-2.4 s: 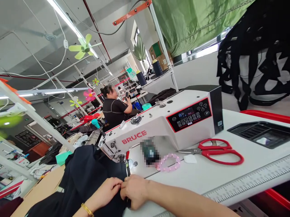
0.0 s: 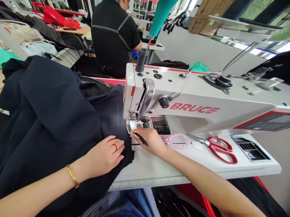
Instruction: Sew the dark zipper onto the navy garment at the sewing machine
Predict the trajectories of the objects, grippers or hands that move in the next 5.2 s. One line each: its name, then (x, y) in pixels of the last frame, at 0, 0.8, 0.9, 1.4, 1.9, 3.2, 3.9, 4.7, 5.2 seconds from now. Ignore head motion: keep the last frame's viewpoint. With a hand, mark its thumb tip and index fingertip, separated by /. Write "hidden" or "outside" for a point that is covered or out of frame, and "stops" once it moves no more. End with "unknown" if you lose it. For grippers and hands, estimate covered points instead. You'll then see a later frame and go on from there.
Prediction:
navy garment: (54, 121) (70, 111) (69, 110) (81, 106) (72, 110) (84, 115) (82, 126) (77, 112) (80, 104)
dark zipper with silver teeth: (135, 136) (132, 148) (132, 148) (130, 143) (129, 143) (132, 151) (128, 147) (130, 143) (131, 138)
left hand: (123, 156)/(126, 147) (128, 144)/(130, 141) (127, 144)/(130, 140) (125, 138)/(129, 136) (125, 146)/(127, 141) (124, 138)/(131, 136) (122, 139)/(130, 138) (124, 139)/(127, 135) (125, 130)/(127, 128)
right hand: (132, 136)/(130, 134) (133, 144)/(135, 148) (133, 144)/(135, 148) (132, 140)/(134, 142) (132, 141)/(134, 143) (131, 144)/(132, 146) (132, 141)/(133, 139) (132, 139)/(134, 142) (133, 131)/(134, 135)

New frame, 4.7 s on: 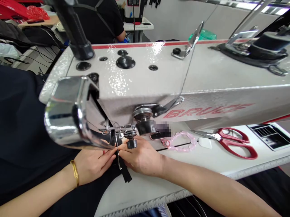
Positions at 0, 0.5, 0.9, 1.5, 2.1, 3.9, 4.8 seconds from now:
navy garment: (27, 142) (32, 128) (37, 129) (21, 128) (46, 135) (31, 144) (28, 135)
dark zipper with silver teeth: (121, 160) (121, 152) (119, 153) (113, 141) (111, 142) (106, 133) (116, 142)
left hand: (112, 155)/(116, 148) (111, 143)/(115, 139) (114, 163)/(112, 142) (72, 152)/(84, 136) (113, 147)/(107, 147) (105, 158)/(110, 153) (111, 160)/(117, 156)
right hand: (122, 155)/(125, 158) (123, 142)/(125, 147) (122, 151)/(115, 145) (118, 147)/(111, 143) (110, 148)/(116, 147) unknown

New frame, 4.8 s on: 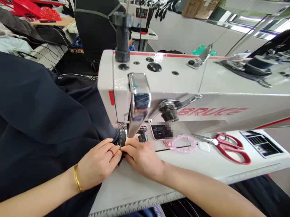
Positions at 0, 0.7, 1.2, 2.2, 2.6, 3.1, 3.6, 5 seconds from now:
navy garment: (45, 124) (59, 115) (46, 121) (43, 118) (49, 122) (60, 132) (69, 141) (56, 121)
dark zipper with silver teeth: (122, 139) (124, 137) (122, 141) (122, 144) (122, 146) hidden hidden hidden
left hand: (118, 155)/(123, 152) (106, 149)/(121, 150) (111, 157)/(120, 153) (111, 151)/(121, 142) (114, 151)/(122, 149) (114, 147)/(120, 144) (117, 147)/(121, 144) (114, 146)/(120, 145)
right hand: (126, 150)/(123, 151) (126, 151)/(124, 153) (125, 149)/(124, 151) (126, 149)/(124, 151) (126, 145)/(126, 149) (127, 143)/(126, 147) (123, 144)/(124, 144) (131, 141)/(130, 144)

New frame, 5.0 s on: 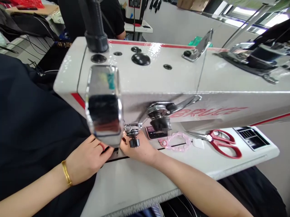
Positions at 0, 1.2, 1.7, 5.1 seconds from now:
navy garment: (34, 127) (28, 128) (31, 132) outside
left hand: (105, 150)/(112, 148) (112, 144)/(112, 139) (112, 144)/(113, 138) (103, 166)/(99, 164)
right hand: (124, 142)/(124, 145) (124, 137)/(125, 141) (122, 138)/(123, 139) unknown

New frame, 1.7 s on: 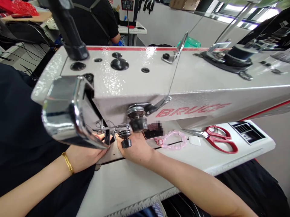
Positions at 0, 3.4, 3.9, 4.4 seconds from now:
navy garment: (25, 139) outside outside outside
dark zipper with silver teeth: hidden (104, 149) (93, 132) (83, 130)
red-handled scissors: (213, 137) (213, 137) (212, 135) (231, 163)
left hand: (108, 146)/(109, 140) (100, 169)/(96, 166) (82, 174)/(89, 163) (70, 171)/(80, 167)

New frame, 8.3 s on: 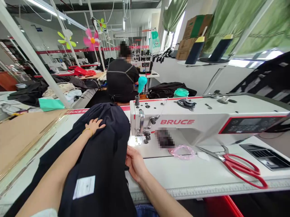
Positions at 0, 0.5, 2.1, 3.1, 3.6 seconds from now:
navy garment: (97, 157) (100, 155) (83, 170) (74, 171) (90, 167)
dark zipper with silver teeth: hidden hidden (98, 160) (101, 155) (122, 149)
left hand: (105, 124)/(103, 120) (130, 128)/(124, 132) (101, 121)/(104, 128) outside (52, 185)/(51, 179)
right hand: (125, 149)/(122, 150) (124, 144)/(122, 145) outside outside (125, 200)/(121, 203)

